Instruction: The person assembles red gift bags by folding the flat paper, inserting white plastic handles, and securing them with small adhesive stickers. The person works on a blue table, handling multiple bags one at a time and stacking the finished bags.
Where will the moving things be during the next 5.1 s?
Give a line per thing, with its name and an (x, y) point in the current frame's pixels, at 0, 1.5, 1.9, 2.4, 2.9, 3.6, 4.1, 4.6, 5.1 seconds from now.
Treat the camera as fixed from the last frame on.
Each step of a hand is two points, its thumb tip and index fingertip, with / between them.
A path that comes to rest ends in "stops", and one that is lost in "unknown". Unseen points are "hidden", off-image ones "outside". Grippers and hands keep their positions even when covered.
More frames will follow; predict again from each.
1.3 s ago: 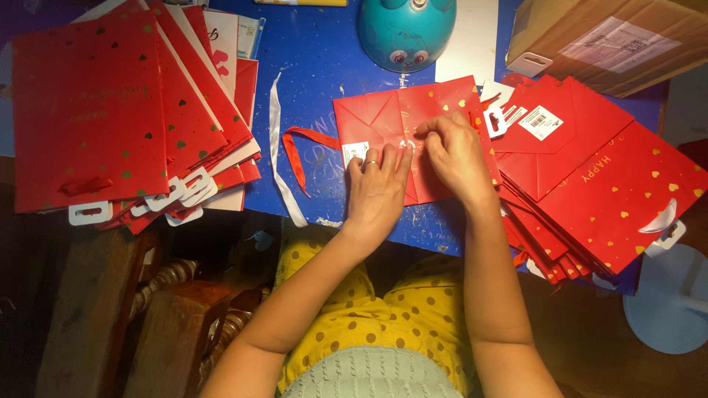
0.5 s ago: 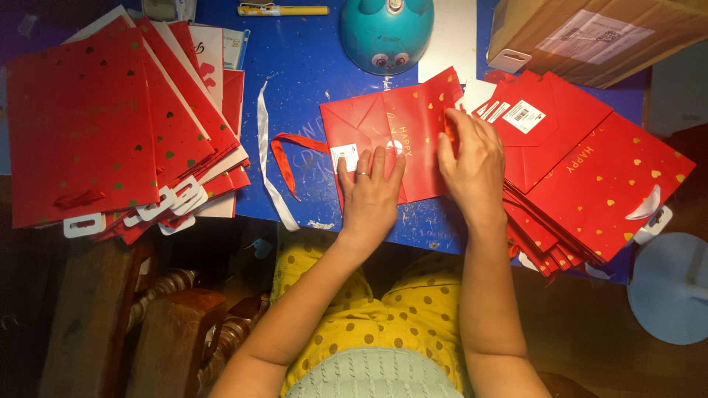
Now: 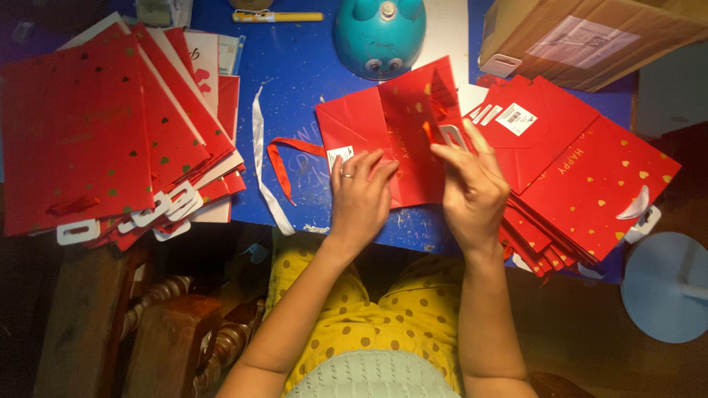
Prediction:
red Valentine gift bag with gold hearts: (395, 140) (541, 149) stops
red Valentine gift bag with gold hearts: (75, 135) (75, 135) (75, 135) (75, 135) (98, 112) (380, 113) (378, 139) (389, 144) (395, 143)
left hand: (384, 185)/(392, 161) (391, 199)/(372, 155) (325, 172)/(310, 137) (269, 191)/(251, 175) (294, 192)/(286, 180) (315, 199)/(289, 181) (376, 144)/(371, 117) (397, 142)/(379, 101) (392, 145)/(384, 106)
right hand: (451, 159)/(439, 145) (482, 182)/(485, 162) (322, 171)/(311, 150) (210, 169)/(188, 143) (197, 185)/(175, 146) (484, 146)/(478, 134) (450, 148)/(452, 128) (403, 70)/(400, 59) (372, 68)/(383, 70)

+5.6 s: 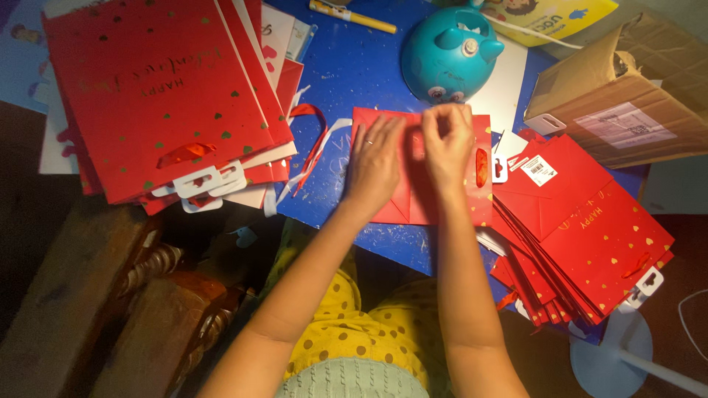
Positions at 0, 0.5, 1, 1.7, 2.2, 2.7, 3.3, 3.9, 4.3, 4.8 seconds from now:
red Valentine gift bag with gold hearts: (420, 168) (411, 170) (409, 170) (407, 171) (408, 170) (407, 167) (411, 166) (421, 184) (484, 196) (560, 214)
left hand: (395, 148)/(401, 116) (363, 147)/(368, 103) (381, 154)/(377, 111) (397, 166)/(389, 121) (413, 183)/(390, 112) (412, 175)/(391, 109) (389, 134)/(372, 100) (407, 161)/(410, 140) (446, 222)/(465, 208) (465, 261)/(491, 249)
right hand: (426, 107)/(429, 114) (426, 161)/(412, 173) (422, 160)/(411, 172) (425, 162)/(416, 169) (486, 152)/(498, 138) (461, 149)/(489, 128) (481, 174)/(507, 149) (490, 206)/(497, 188) (548, 245)/(566, 229) (637, 312)/(665, 301)

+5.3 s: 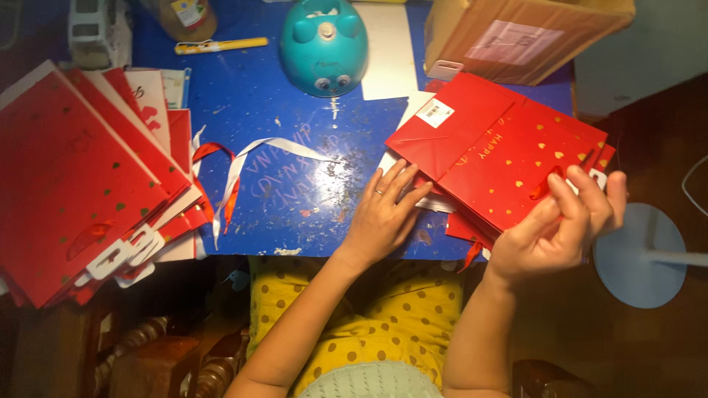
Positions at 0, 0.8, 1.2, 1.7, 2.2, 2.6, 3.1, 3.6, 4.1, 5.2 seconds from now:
red Valentine gift bag with gold hearts: (64, 186) (64, 186) (64, 186) (68, 156) (72, 144) (282, 77) (349, 144) (341, 151) (327, 164) (329, 174)
left hand: (416, 209)/(428, 184) (286, 176)/(266, 151) (281, 165)/(271, 147) (303, 169)/(293, 150) (295, 161)/(268, 144) (288, 174)/(276, 160) (270, 175)/(265, 166) (290, 60)/(278, 37) (286, 60)/(283, 50) (295, 83)/(295, 85)
right hand: (555, 194)/(545, 182) (301, 182)/(285, 163) (226, 177)/(206, 158) (203, 189)/(165, 154) (215, 148)/(194, 136) (375, 119)/(363, 128) (454, 160)/(447, 145) (347, 95)/(343, 74) (320, 119)/(315, 112) (324, 132)/(319, 123)

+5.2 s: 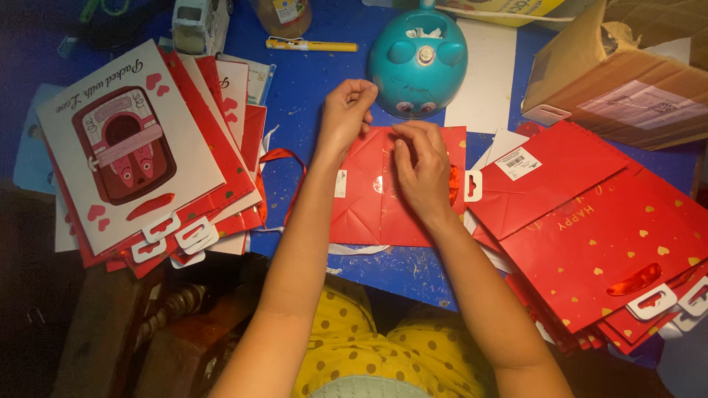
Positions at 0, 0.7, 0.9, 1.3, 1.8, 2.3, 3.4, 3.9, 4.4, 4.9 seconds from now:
red Valentine gift bag with gold hearts: (395, 186) (394, 185) (394, 186) (395, 186) (388, 183) (392, 180) (584, 207) stops
left hand: (380, 81)/(379, 82) (371, 81)/(373, 82) (376, 80)/(378, 82) (380, 75)/(375, 77) (372, 157)/(377, 143) (364, 196)/(380, 173) (410, 230)/(424, 237) (474, 321)/(497, 299) (449, 324)/(471, 312) (449, 317)/(458, 310)
right hand: (399, 139)/(396, 128) (399, 140)/(396, 129) (398, 139)/(395, 129) (399, 139)/(397, 130) (406, 143)/(392, 132) (433, 126)/(442, 102) outside outside (660, 263)/(644, 246) (581, 242)/(558, 225)

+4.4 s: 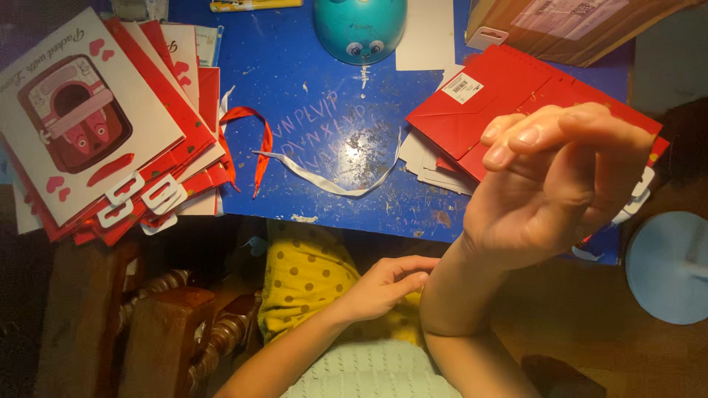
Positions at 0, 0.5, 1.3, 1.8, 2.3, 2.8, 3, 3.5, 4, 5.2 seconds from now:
white and red gift bag with sardine tin picture: (73, 117) (73, 117) (73, 117) (73, 117) (73, 117) (56, 93) (66, 93) (134, 100) (344, 120) (369, 155)
left hand: (428, 277)/(448, 264) (429, 274)/(438, 267) (419, 259)/(427, 249) (359, 177)/(352, 166) (323, 163)/(306, 146) (203, 135)/(155, 107) (204, 121)/(186, 110) (262, 162)/(264, 161) (323, 161)/(312, 137) (358, 172)/(349, 145)
right hand: (585, 154)/(570, 142) (515, 147)/(494, 135) (516, 72)/(494, 54) (400, 79)/(399, 66) (347, 145)/(351, 142) (312, 142)/(308, 126) (313, 144)/(308, 127) (277, 154)/(277, 104) (427, 115)/(496, 78) (395, 172)/(382, 161)

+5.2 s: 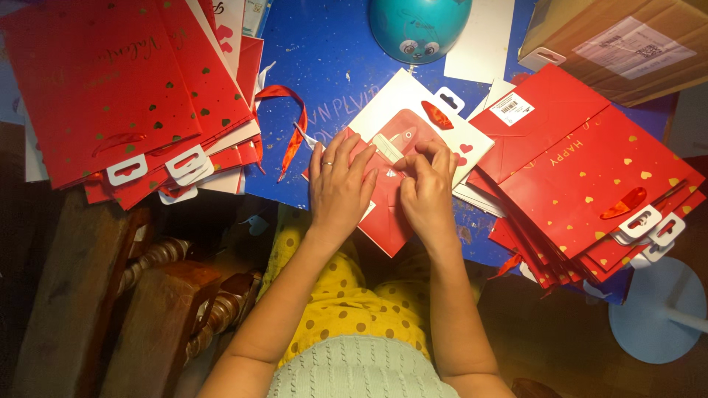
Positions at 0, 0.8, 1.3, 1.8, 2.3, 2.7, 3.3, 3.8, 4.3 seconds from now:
white and red gift bag with sardine tin picture: (398, 160) (398, 159) (404, 161) (403, 157) (585, 167) (581, 163) stops
left hand: (376, 172)/(372, 144) (373, 186)/(387, 159) (375, 185)/(394, 182) (370, 182)/(382, 168) (378, 197)/(388, 190) (402, 219)/(416, 216) (324, 175)/(331, 167) (274, 163)/(230, 147) (263, 160)/(200, 144)
right hand: (412, 178)/(401, 166) (417, 179)/(412, 150) (462, 206)/(464, 183) (426, 199)/(463, 166) (536, 235)/(579, 217) (569, 259)/(590, 248) (342, 154)/(333, 141) (238, 112)/(226, 95) (229, 121)/(211, 89)

